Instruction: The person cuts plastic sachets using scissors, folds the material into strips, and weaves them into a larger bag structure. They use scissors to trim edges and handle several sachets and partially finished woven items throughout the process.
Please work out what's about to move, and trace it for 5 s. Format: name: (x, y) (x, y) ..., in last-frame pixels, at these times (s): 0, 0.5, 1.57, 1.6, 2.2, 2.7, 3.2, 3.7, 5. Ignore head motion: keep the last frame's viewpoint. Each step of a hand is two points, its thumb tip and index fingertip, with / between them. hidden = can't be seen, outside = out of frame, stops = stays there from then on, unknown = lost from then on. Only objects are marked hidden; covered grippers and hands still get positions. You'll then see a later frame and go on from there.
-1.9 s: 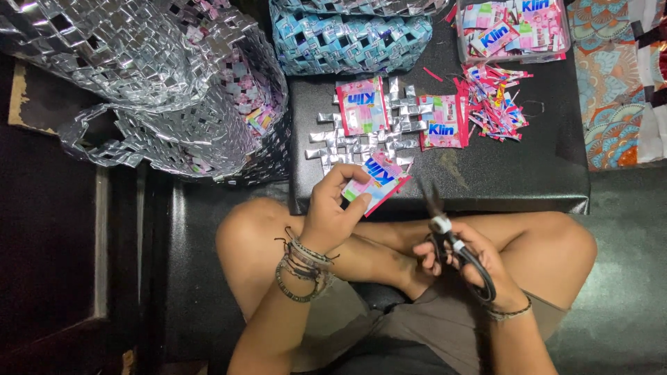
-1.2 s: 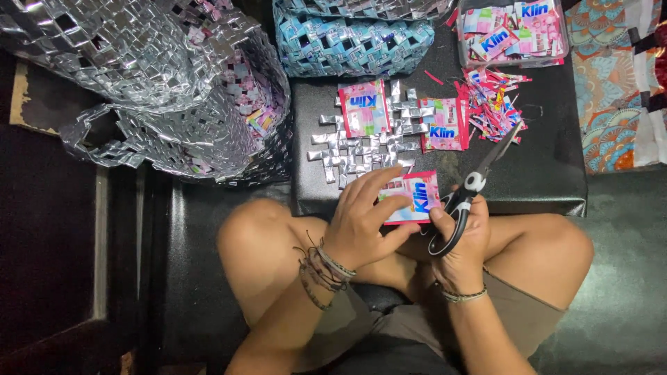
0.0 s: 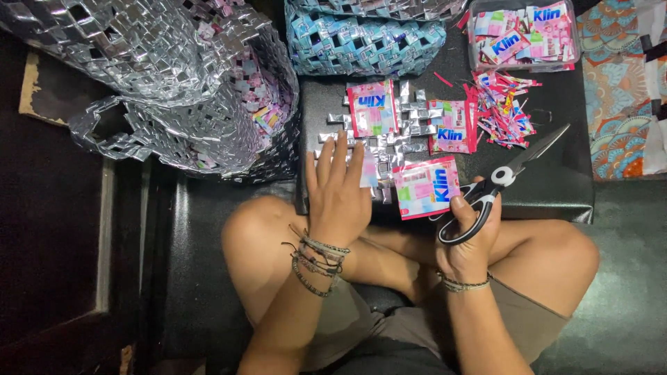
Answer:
black and white scissors: (498, 181) (503, 180) (406, 236) (406, 236) (408, 231) stops
pink Klin sachet: (427, 187) (430, 183) (369, 169) (370, 169) (378, 173) (377, 172) (378, 172) (384, 177) (386, 182)
left hand: (361, 176)/(361, 145) (387, 196)/(388, 171) (358, 181)/(361, 171) (359, 181)/(362, 172) (371, 178)/(371, 189) (370, 177)/(372, 184) (369, 178)/(371, 184) (376, 183)/(377, 184) (369, 178)/(375, 190)
right hand: (453, 197)/(478, 181) (458, 193)/(483, 180) (402, 268)/(401, 233) (401, 266)/(400, 231) (406, 256)/(404, 229) (403, 256)/(404, 228) (402, 255)/(402, 228) (405, 253)/(405, 228) (409, 256)/(408, 227)

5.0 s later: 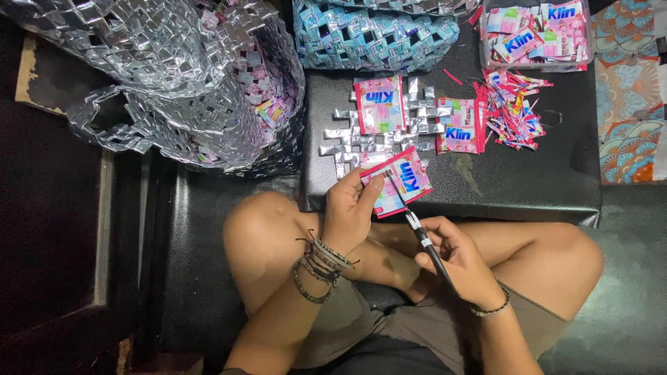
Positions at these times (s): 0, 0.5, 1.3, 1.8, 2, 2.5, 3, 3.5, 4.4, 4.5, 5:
black and white scissors: (417, 228) (419, 227) (416, 229) (417, 227) (417, 226) (415, 224) (462, 200) (467, 178) (474, 177) stops
pink Klin sachet: (396, 182) (402, 186) (396, 187) (401, 191) (400, 191) (393, 189) (370, 177) (365, 166) (338, 161) (343, 163) (359, 166)
sachet half with Klin logo: hidden hidden hidden hidden hidden hidden (404, 182) (404, 182) (398, 180) (400, 179) (434, 181)
left hand: (380, 177)/(385, 190) (384, 181)/(386, 199) (376, 176)/(382, 202) (377, 179)/(381, 202) (379, 180)/(385, 201) (375, 175)/(381, 196) (342, 162)/(366, 168) (359, 172)/(363, 167) (338, 168)/(334, 149) (341, 172)/(339, 151) (365, 164)/(347, 130)
right hand: (415, 257)/(415, 228) (418, 254)/(418, 229) (415, 257)/(413, 229) (415, 256)/(414, 228) (416, 255)/(415, 228) (411, 251)/(412, 226) (449, 232)/(476, 204) (466, 212)/(482, 191) (386, 194)/(405, 166) (391, 190)/(409, 164) (426, 189)/(441, 159)

